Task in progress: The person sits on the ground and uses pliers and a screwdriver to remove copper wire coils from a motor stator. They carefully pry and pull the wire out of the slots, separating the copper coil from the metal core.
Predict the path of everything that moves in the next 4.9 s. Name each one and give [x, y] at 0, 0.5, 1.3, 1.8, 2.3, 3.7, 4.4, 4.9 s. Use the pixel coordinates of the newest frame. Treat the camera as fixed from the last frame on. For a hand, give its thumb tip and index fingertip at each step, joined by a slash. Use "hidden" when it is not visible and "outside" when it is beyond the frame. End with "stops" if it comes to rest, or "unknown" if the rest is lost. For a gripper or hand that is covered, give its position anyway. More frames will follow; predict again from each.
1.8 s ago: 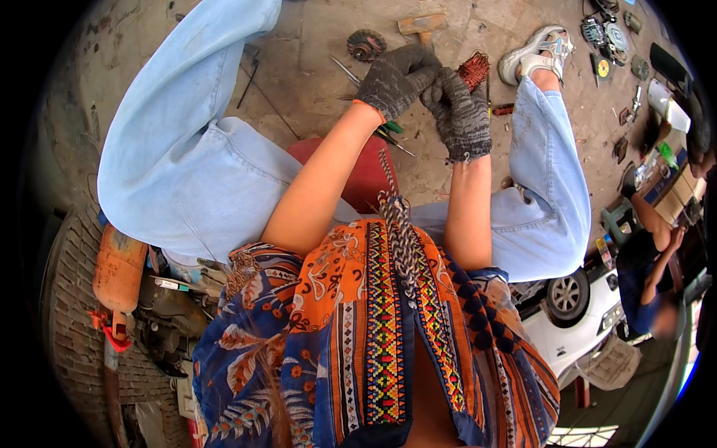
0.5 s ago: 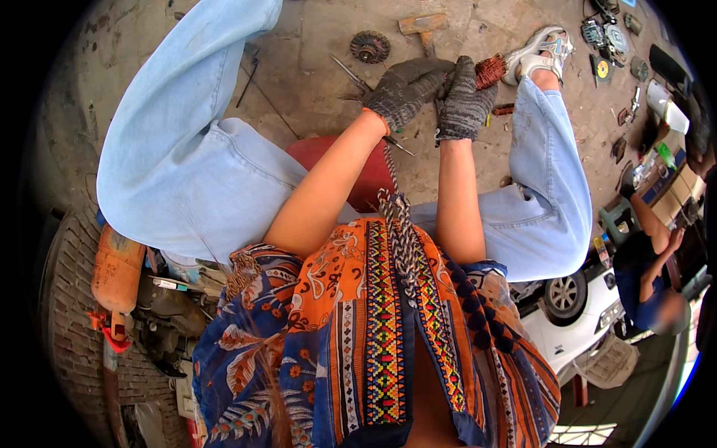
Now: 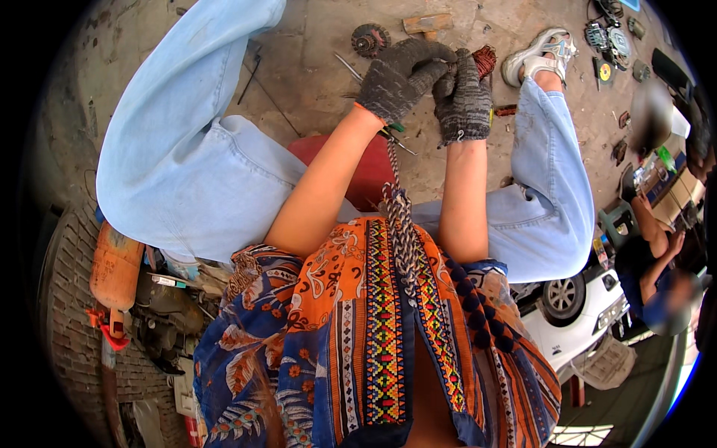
copper wire bundle: [483, 62] [463, 52] [473, 95] [474, 95] [463, 76] [434, 68] stops
left hand: [445, 70]/[447, 57] [421, 78]/[436, 69] [413, 108]/[424, 109] [423, 73]/[426, 70] [419, 75]/[424, 52] [419, 70]/[428, 49] [417, 79]/[429, 52] [427, 77]/[430, 52]
right hand: [449, 66]/[458, 57] [441, 54]/[436, 60] [440, 94]/[451, 94] [445, 92]/[455, 91] [435, 80]/[453, 76] [497, 65]/[453, 52] [459, 80]/[452, 67] [488, 77]/[468, 63]

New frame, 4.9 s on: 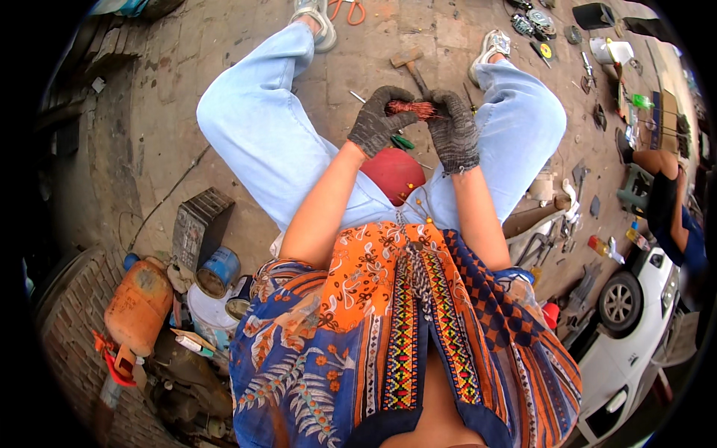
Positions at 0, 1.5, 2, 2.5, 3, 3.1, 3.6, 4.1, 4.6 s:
copper wire bundle: [411, 109] [410, 104] [407, 90] [403, 111] [417, 91] [419, 92] [426, 93] [427, 107] [421, 90]
left hand: [411, 117]/[408, 97] [412, 107]/[405, 95] [393, 92]/[396, 89] [384, 88]/[390, 84] [398, 102]/[396, 90] [404, 111]/[403, 102] [409, 123]/[413, 117] [406, 117]/[410, 109] [408, 105]/[411, 103]
right hand: [456, 98]/[437, 93] [441, 95]/[401, 92] [429, 92]/[424, 82] [410, 115]/[412, 107] [428, 100]/[414, 102] [430, 100]/[418, 104] [446, 96]/[436, 101] [445, 104]/[436, 119] [425, 105]/[436, 91]

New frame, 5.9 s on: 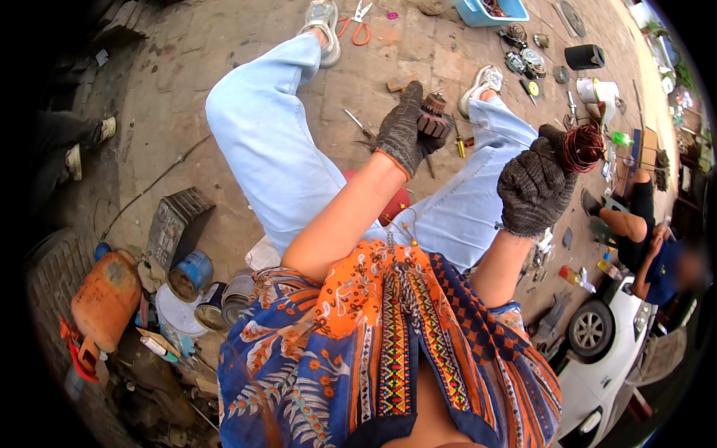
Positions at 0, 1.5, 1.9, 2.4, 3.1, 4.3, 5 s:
copper wire bundle: [581, 148] [619, 187] [624, 200] [621, 189] [596, 194] [411, 130] [407, 121]
slotted metal motor core: [432, 121] [422, 110] [416, 115] [416, 133] [399, 138] [391, 204] [305, 142]
left hand: [413, 85]/[422, 108] [444, 133]/[431, 93] [436, 140]/[416, 97] [446, 181]/[406, 95] [433, 177]/[393, 99] [378, 198]/[414, 149] [313, 149]/[359, 115]
right hand: [576, 153]/[555, 131] [599, 180]/[597, 178] [610, 199]/[609, 179] [602, 189]/[600, 170] [598, 200]/[579, 179] [433, 117]/[409, 122] [467, 134]/[417, 105]

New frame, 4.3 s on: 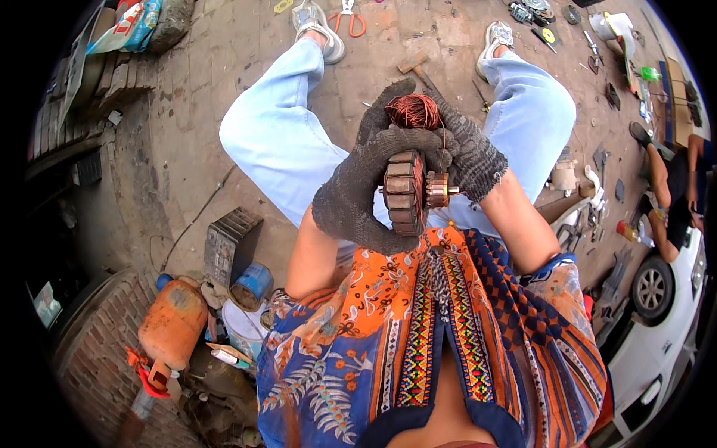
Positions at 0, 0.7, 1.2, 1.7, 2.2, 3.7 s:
copper wire bundle: [413, 112] [396, 107] [397, 116] [423, 133] [393, 124] [445, 119]
slotted metal motor core: [409, 193] [314, 150] [314, 151] [353, 153] [322, 145] [382, 148]
left hand: [380, 194]/[415, 132] [316, 158]/[354, 112] [310, 152]/[347, 114] [306, 143]/[350, 116] [308, 147]/[341, 121] [396, 176]/[376, 108]
right hand: [432, 93]/[409, 105] [461, 105]/[405, 87] [399, 161]/[401, 121] [421, 141]/[398, 119] [463, 100]/[392, 121] [437, 138]/[439, 96]

